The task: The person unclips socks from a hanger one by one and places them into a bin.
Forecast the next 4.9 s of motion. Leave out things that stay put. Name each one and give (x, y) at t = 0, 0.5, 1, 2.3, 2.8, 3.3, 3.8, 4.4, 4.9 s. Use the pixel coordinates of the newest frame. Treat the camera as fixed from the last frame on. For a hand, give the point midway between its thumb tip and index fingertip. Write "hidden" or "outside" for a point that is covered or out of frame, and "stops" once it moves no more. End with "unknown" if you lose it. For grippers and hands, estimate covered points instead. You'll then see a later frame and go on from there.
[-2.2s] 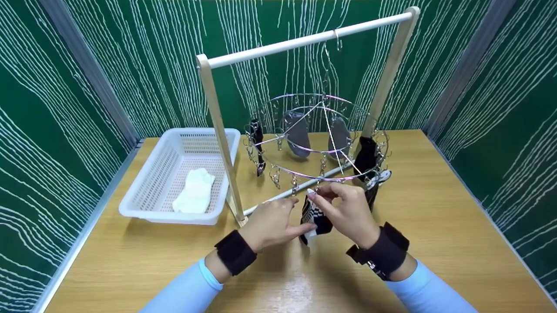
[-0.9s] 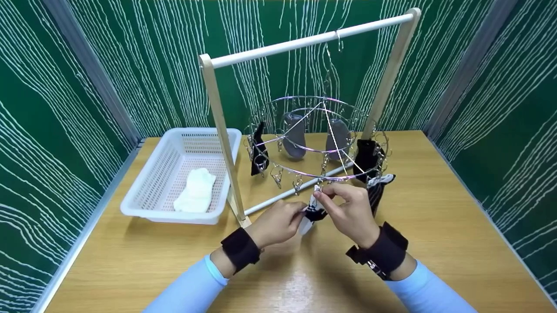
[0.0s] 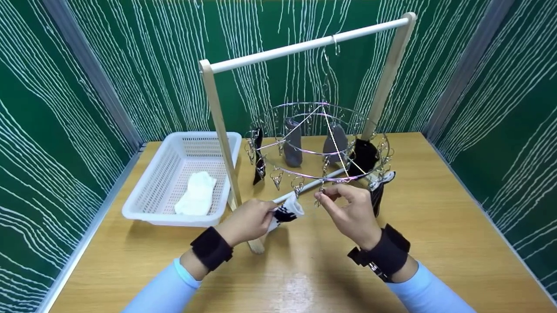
black and white checkered sock: (285, 212) (267, 210) (235, 190) (203, 161) (207, 174) (211, 190) (206, 192) (197, 188) (197, 188)
left hand: (286, 213) (272, 204) (237, 186) (202, 159) (205, 177) (208, 195) (215, 182) (218, 150) (217, 143)

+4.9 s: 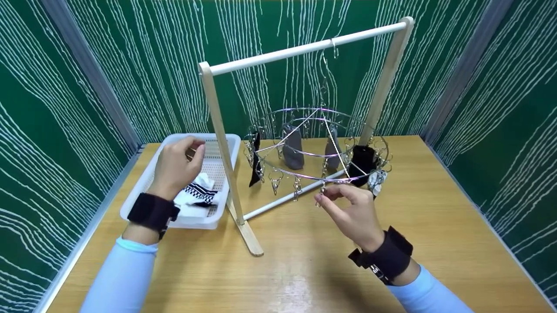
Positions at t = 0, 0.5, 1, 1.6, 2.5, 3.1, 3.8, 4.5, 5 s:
left hand: (215, 145) (223, 151) (270, 168) (309, 172) (289, 172) (284, 161) (272, 154) (309, 169) (299, 167)
right hand: (330, 196) (331, 196) (330, 196) (325, 194) (339, 193) (375, 166) (376, 171) (362, 179) (346, 182)

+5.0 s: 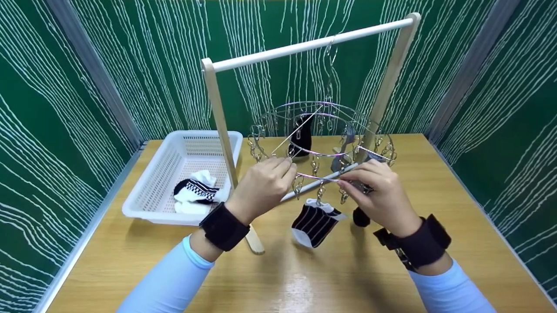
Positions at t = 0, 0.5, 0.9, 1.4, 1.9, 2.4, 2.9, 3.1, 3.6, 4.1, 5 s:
black sock with white stripes: (315, 223) (315, 223) (315, 223) (315, 223) (315, 223) (315, 223) (315, 223) (318, 222) (320, 224) (315, 226) (285, 227)
left hand: (303, 165) (299, 165) (300, 163) (302, 165) (300, 166) (295, 204) (315, 219) (323, 221) (330, 221) (323, 222) (290, 224)
right hand: (350, 181) (343, 190) (333, 195) (328, 191) (326, 192) (327, 191) (329, 191) (330, 191) stops

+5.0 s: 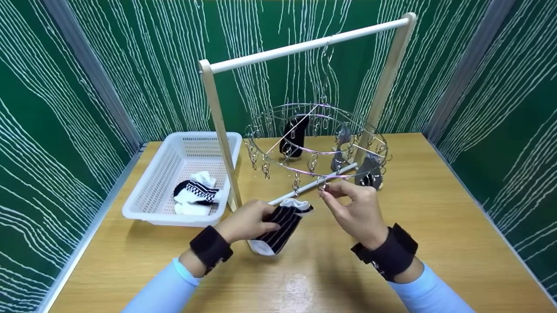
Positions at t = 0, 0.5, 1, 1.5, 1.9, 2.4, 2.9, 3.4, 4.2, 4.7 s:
black sock with white stripes: (282, 226) (255, 213) (223, 194) (192, 164) (189, 155) (185, 157) (198, 182) (206, 185) (196, 192) (196, 192)
left hand: (290, 224) (265, 212) (234, 193) (202, 164) (198, 159) (197, 156) (198, 177) (210, 197) (220, 147) (211, 136)

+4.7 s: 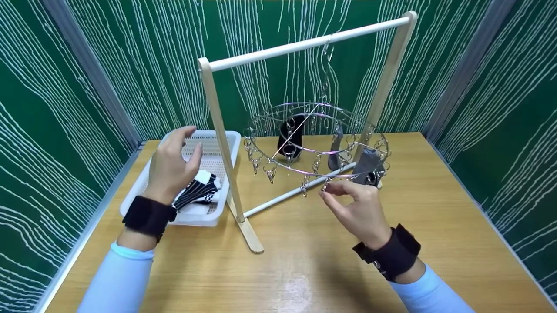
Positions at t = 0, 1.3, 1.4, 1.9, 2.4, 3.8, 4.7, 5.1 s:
left hand: (209, 134) (323, 172) (328, 173) (323, 170) (311, 168) (280, 153) (301, 165) (299, 163)
right hand: (334, 190) (333, 189) (333, 188) (332, 189) (345, 186) (363, 177) (354, 177) (344, 188)

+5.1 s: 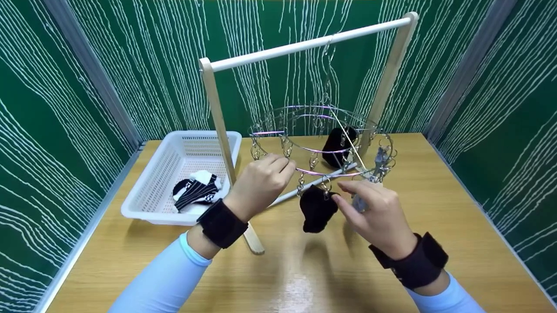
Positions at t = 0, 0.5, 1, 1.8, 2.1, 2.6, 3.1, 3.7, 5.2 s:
plain black sock: (318, 209) (318, 209) (318, 209) (318, 209) (318, 209) (315, 215) (313, 215) (283, 218) (195, 169)
left hand: (300, 164) (302, 164) (300, 165) (299, 186) (308, 212) (325, 214) (321, 215) (289, 219) (200, 168)
right hand: (346, 188) (335, 187) (332, 192) (331, 195) (331, 194) (330, 194) (333, 192) (337, 190) (337, 190)

